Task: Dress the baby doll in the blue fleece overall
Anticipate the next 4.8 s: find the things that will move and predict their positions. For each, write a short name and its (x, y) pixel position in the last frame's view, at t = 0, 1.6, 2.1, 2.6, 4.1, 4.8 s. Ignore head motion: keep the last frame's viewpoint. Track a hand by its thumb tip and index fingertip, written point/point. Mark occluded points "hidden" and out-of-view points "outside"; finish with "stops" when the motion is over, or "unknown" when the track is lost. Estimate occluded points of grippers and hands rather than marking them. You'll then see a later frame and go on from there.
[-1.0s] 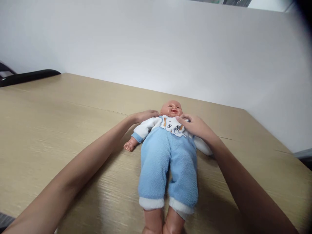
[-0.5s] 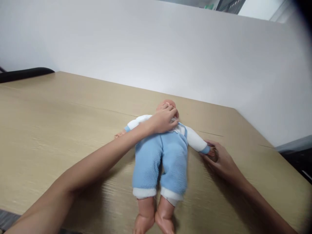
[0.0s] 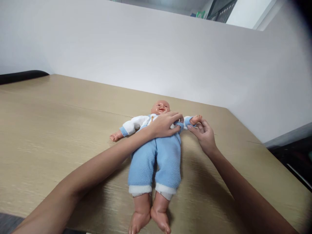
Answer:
left hand: (179, 127)/(183, 125) (171, 120)/(172, 117) (169, 119)/(172, 117) (170, 122)/(173, 119) (142, 129)/(139, 134) (143, 128)/(141, 130)

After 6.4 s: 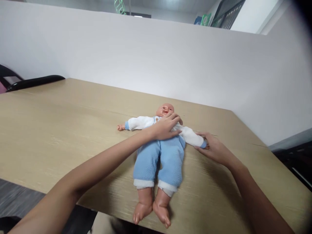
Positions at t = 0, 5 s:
baby doll in white top: (163, 140) (151, 133)
blue fleece overall: (160, 151) (149, 143)
left hand: (182, 132)/(183, 126) (164, 105)/(165, 106)
right hand: (197, 146)/(196, 134) (168, 152)/(168, 152)

